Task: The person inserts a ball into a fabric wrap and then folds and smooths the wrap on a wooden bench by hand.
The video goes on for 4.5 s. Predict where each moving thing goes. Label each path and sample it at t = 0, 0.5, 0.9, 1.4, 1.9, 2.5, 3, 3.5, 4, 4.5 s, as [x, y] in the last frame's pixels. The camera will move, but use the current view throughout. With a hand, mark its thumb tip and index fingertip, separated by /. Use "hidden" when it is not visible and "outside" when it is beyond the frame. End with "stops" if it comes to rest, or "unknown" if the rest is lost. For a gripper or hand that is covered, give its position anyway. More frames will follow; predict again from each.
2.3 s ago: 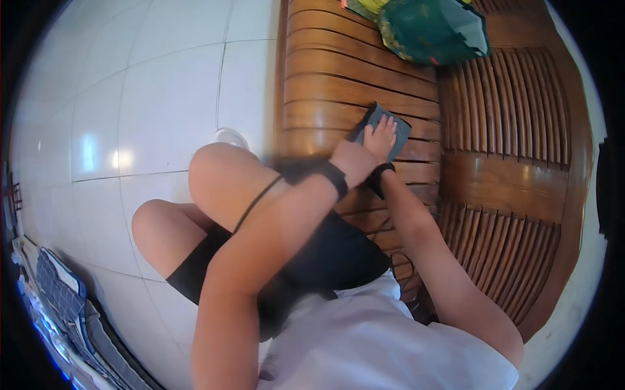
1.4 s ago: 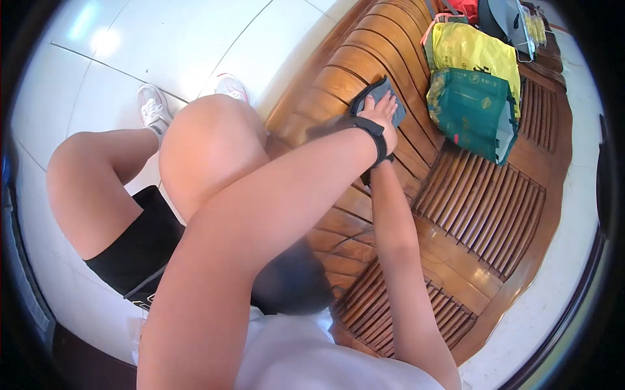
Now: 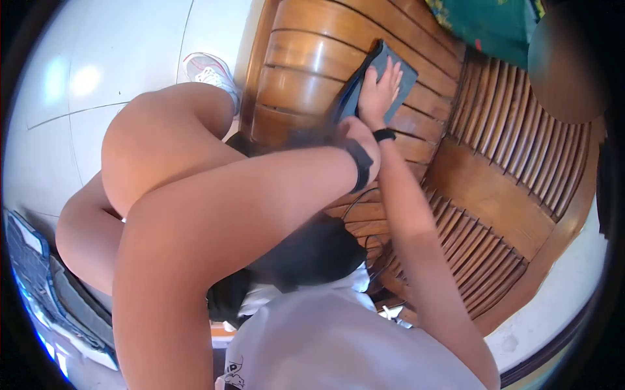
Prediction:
gray cloth with black trim: [376, 86] [393, 72] [397, 73] [379, 154] [396, 198] [480, 301] [472, 266] [440, 241] [464, 292] [449, 271]
left hand: [354, 161]/[348, 155] [381, 122]/[377, 123] [385, 101]/[382, 102] [350, 163]/[348, 154] [401, 186]/[398, 176] [468, 306]/[470, 300] [444, 261]/[444, 255] [414, 241]/[414, 236] [442, 286]/[442, 281] [422, 261]/[424, 257]
right hand: [370, 68]/[391, 58] [393, 46]/[409, 38] [408, 36]/[423, 29] [372, 136]/[391, 123] [418, 201]/[431, 192] [497, 302]/[511, 304] [489, 264]/[503, 270] [463, 229]/[482, 230] [476, 298]/[489, 306] [465, 275]/[480, 280]

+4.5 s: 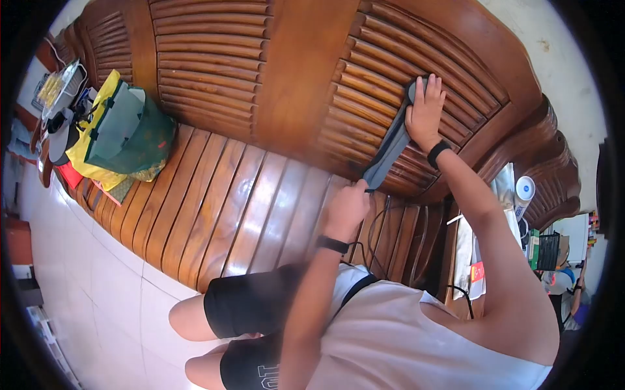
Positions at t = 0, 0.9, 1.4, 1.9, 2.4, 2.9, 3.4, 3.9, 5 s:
gray cloth with black trim: [394, 144] [287, 183] [181, 261] [164, 261] [213, 257] [162, 236] [174, 270] [181, 271] [182, 277]
left hand: [365, 194]/[364, 188] [287, 242]/[289, 242] [176, 299]/[166, 291] [177, 295]/[161, 282] [194, 322]/[193, 319] [174, 296]/[175, 294] [161, 287]/[166, 289] [179, 283]/[184, 284] [190, 282]/[196, 284]
right hand: [414, 104]/[420, 78] [305, 147]/[306, 125] [176, 279]/[166, 261] [170, 275]/[156, 259] [210, 271]/[197, 251] [155, 249]/[150, 226] [171, 263]/[160, 245] [161, 268]/[153, 246] [174, 282]/[154, 267]

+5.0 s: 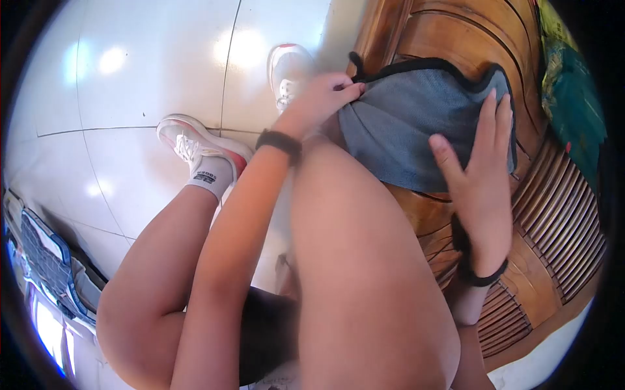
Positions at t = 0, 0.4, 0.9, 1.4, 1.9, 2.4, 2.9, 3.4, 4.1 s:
gray cloth with black trim: [420, 125] [412, 123] [411, 124] [413, 123] [417, 120] [422, 121] [411, 143] [423, 123] [443, 130]
left hand: [360, 92]/[350, 100] [340, 95]/[341, 101] [287, 53]/[282, 51] [273, 41]/[271, 51] [292, 28]/[292, 38] [289, 43]/[294, 19] [354, 94]/[352, 79] [359, 50]/[359, 34] [435, 104]/[406, 73]
right hand: [442, 138]/[494, 93] [432, 128]/[491, 90] [434, 125]/[492, 88] [435, 122]/[493, 87] [433, 123]/[493, 86] [436, 125]/[494, 88] [421, 162]/[485, 133] [434, 140]/[497, 121] [438, 153]/[499, 134]

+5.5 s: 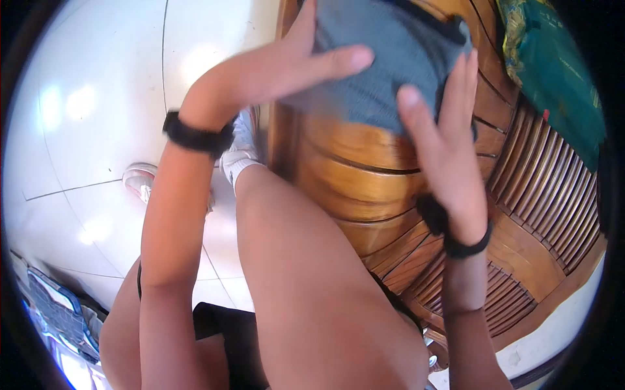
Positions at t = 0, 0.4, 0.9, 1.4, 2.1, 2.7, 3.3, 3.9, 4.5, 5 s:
gray cloth with black trim: [386, 63] [368, 159] [365, 153] [359, 170] [360, 110] [379, 133] [346, 79] [404, 108] [345, 135] [241, 160]
left hand: [368, 56]/[332, 4] [333, 148]/[316, 81] [329, 146]/[308, 57] [325, 156]/[324, 72] [327, 153]/[337, 57] [359, 153]/[390, 92] [335, 110]/[350, 48] [366, 137]/[408, 80] [315, 117]/[296, 100] [196, 189]/[181, 181]
right hand: [398, 97]/[460, 47] [349, 188]/[411, 129] [353, 187]/[414, 120] [358, 207]/[418, 138] [368, 155]/[372, 85] [375, 206]/[383, 142] [360, 136]/[355, 67] [392, 184]/[413, 122] [397, 168]/[399, 110] [313, 149]/[295, 124]

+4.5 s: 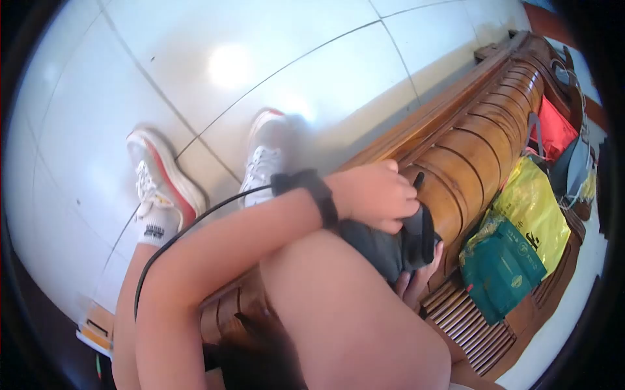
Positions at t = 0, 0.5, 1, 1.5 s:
gray cloth with black trim: [395, 244] [363, 219] [448, 379] outside
left hand: [394, 225]/[394, 210] [335, 211]/[328, 195] outside outside
right hand: [406, 275]/[423, 248] [384, 241]/[391, 223] [462, 364]/[487, 346] [443, 386]/[445, 386]

